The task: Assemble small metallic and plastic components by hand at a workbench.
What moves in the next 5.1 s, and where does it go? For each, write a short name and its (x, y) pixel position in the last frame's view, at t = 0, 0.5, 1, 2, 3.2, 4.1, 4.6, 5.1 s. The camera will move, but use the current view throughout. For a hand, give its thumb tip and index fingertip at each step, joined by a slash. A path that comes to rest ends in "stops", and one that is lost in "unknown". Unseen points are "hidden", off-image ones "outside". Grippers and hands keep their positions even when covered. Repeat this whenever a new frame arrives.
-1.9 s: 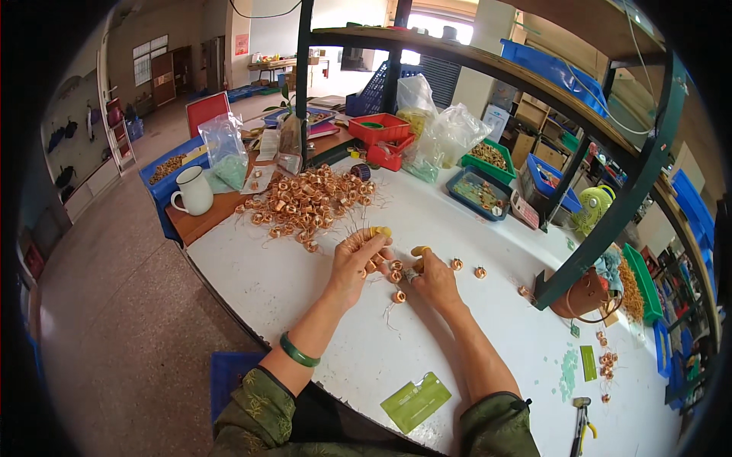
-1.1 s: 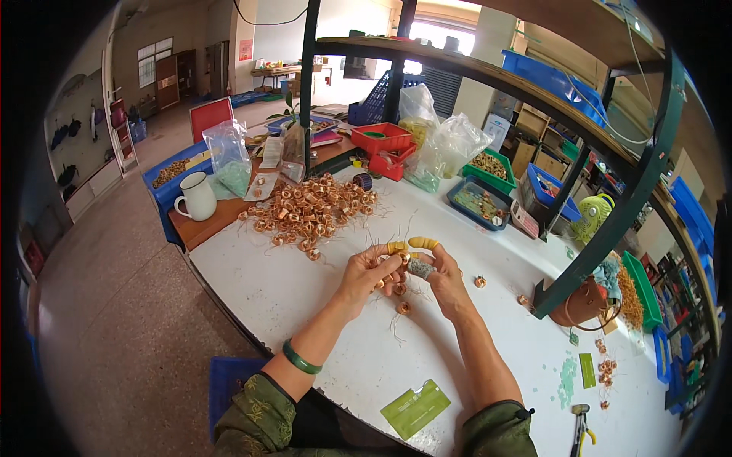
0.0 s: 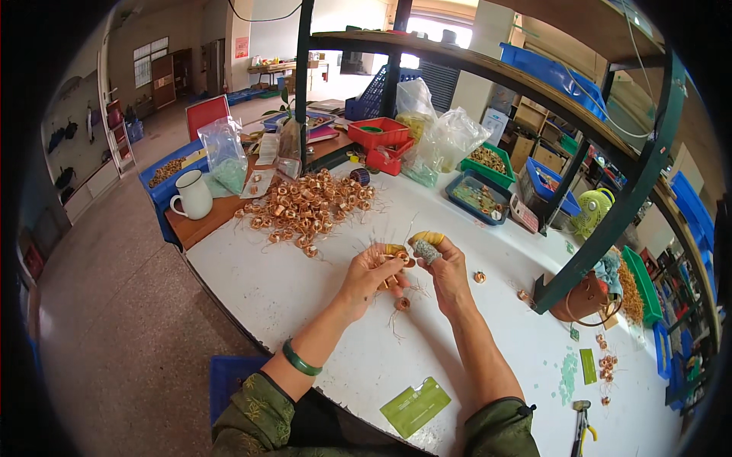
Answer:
right hand: (424, 258)/(415, 238) (418, 254)/(416, 243) (420, 250)/(412, 240) (417, 270)/(405, 251) (418, 255)/(415, 242) (433, 255)/(421, 238) (429, 255)/(424, 234) (438, 256)/(423, 236)

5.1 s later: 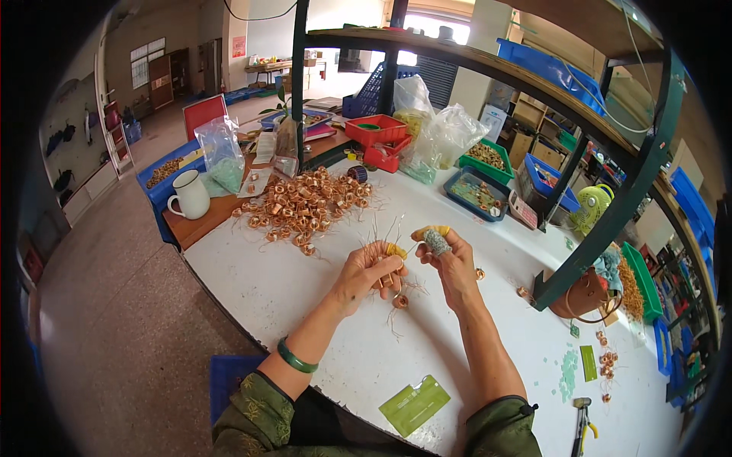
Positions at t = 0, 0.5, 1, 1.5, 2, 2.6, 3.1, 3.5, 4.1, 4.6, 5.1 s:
bunch of copper wire coils: (384, 274) (382, 275) (382, 276) (367, 260) (386, 272) (382, 272) (382, 267) (378, 263) (383, 268) (386, 275) (380, 282)
copper coil with wire leads: (401, 258) (398, 258) (406, 257) (388, 239) (405, 256) (398, 258) (396, 254) (393, 250) (400, 252) (404, 265) (405, 251)
left hand: (397, 260)/(400, 260) (393, 258)/(399, 260) (398, 259)/(405, 257) (381, 242)/(385, 234) (401, 260)/(405, 251) (393, 254)/(395, 251) (397, 256)/(394, 253) (394, 253)/(390, 246) (396, 253)/(395, 252) (398, 257)/(400, 259) (393, 257)/(402, 266)
right hand: (436, 254)/(420, 233) (433, 257)/(417, 237) (425, 252)/(421, 232) (423, 266)/(406, 243) (426, 255)/(423, 230) (425, 254)/(418, 235) (431, 255)/(419, 235) (429, 249)/(417, 235) (427, 255)/(419, 235) (428, 259)/(419, 239) (437, 249)/(431, 230)

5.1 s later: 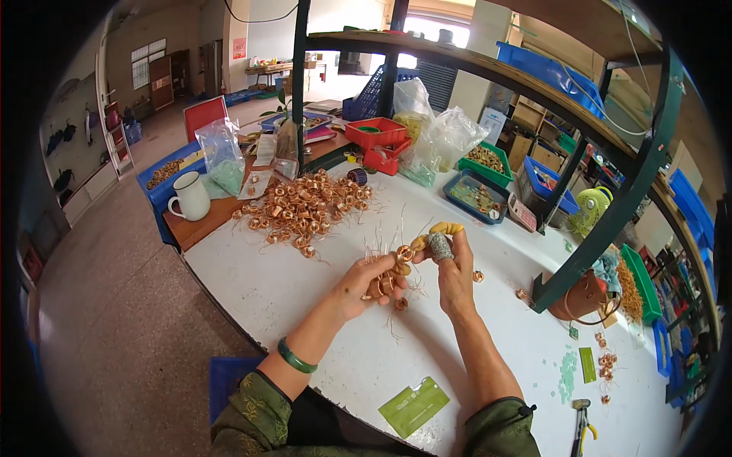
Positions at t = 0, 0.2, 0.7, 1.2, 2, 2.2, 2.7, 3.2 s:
copper coil with wire leads: (405, 254) (399, 255) (397, 251) (401, 256) (409, 263) (402, 268) (414, 272) (408, 268)
left hand: (393, 260)/(401, 269) (388, 253)/(400, 263) (392, 256)/(397, 248) (406, 273)/(405, 265) (398, 260)/(403, 254) (398, 262)/(400, 258) (407, 267)/(412, 261) (402, 264)/(407, 257)
right hand: (437, 252)/(431, 233) (433, 253)/(425, 237) (441, 250)/(432, 227) (420, 268)/(406, 251) (435, 260)/(431, 241) (425, 260)/(420, 246) (426, 263)/(421, 246) (428, 260)/(427, 240)

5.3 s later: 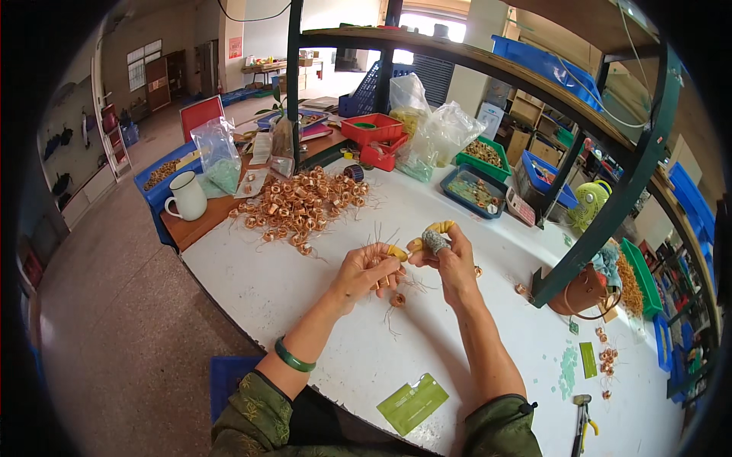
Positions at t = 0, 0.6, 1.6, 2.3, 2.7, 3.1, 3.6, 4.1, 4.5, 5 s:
bunch of copper wire coils: (382, 275) (365, 261) (384, 274) (382, 269) (382, 272) (382, 268) (390, 275) (355, 256) (367, 267) (368, 263)
copper coil with wire leads: (401, 260) (378, 239) (400, 266) (406, 259) (406, 266) (404, 260) (403, 264) hidden hidden hidden
copper coil with wire leads: hidden (391, 281) (391, 281) (391, 281) (391, 281) (391, 281) (391, 281) (391, 281) (409, 241) (388, 242)
left hand: (398, 264)/(400, 262) (379, 246)/(384, 235) (398, 264)/(401, 259) (398, 264)/(394, 248) (400, 268)/(395, 254) (398, 263)/(393, 250) (404, 273)/(409, 257) (368, 240)/(366, 237) (382, 248)/(385, 249) (385, 249)/(387, 243)
right hand: (432, 251)/(424, 232) (438, 246)/(432, 223) (431, 247)/(425, 228) (420, 253)/(410, 238) (421, 252)/(411, 240) (425, 245)/(418, 232) (419, 253)/(410, 237) (422, 282)/(412, 276) (425, 262)/(415, 247) (412, 258)/(405, 240)

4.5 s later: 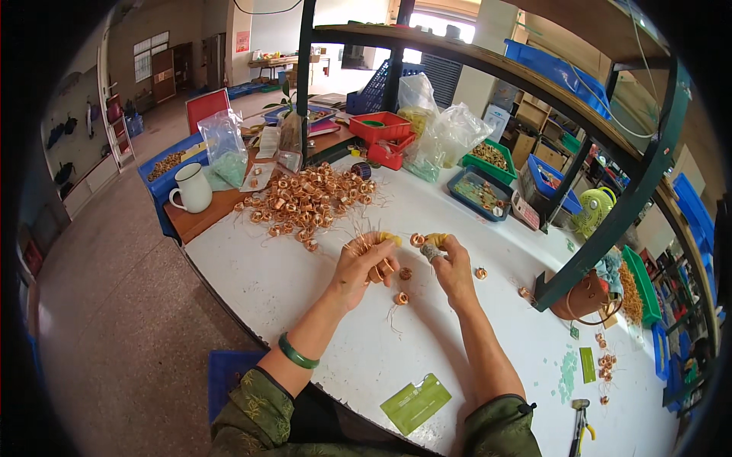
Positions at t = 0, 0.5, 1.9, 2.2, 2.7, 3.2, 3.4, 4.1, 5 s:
bunch of copper wire coils: (375, 265) (376, 261) (390, 275) stops
copper coil with wire leads: (417, 240) (397, 240) hidden (408, 256) (406, 259) (404, 254) (406, 253) stops
left hand: (391, 247)/(394, 248) (394, 247)/(395, 241) (405, 259)/(405, 257) (407, 255)/(407, 254) (404, 257)/(405, 258) (401, 256)/(404, 256) (401, 253)/(403, 254) stops
right hand: (432, 261)/(423, 247) (420, 257)/(414, 240) (426, 256)/(410, 244) (445, 244)/(442, 223) (453, 241)/(447, 217) (439, 246)/(427, 226) (429, 250)/(417, 234) (415, 260)/(408, 238) (432, 253)/(426, 228)

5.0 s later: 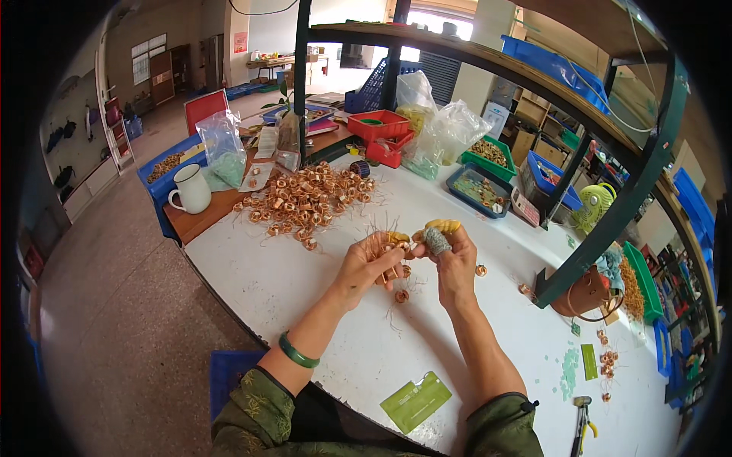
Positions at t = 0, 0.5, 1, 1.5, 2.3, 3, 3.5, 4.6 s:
bunch of copper wire coils: (388, 268) (386, 267) (380, 259) (383, 271) (385, 267) (378, 264) (382, 262) (370, 253)
copper coil with wire leads: (406, 248) (404, 256) (416, 240) (407, 251) (401, 253) (399, 245) (401, 252) (386, 235)
left hand: (398, 252)/(401, 248) (402, 252)/(400, 249) (395, 253)/(394, 246) (396, 248)/(403, 244) (402, 256)/(403, 247) (395, 249)/(398, 242) (405, 255)/(401, 250) (383, 238)/(385, 225)
right hand: (431, 251)/(425, 226) (441, 250)/(430, 230) (451, 236)/(442, 217) (444, 238)/(432, 221) (424, 254)/(414, 235) (424, 255)/(418, 232) (434, 253)/(426, 230) (409, 273)/(397, 243)

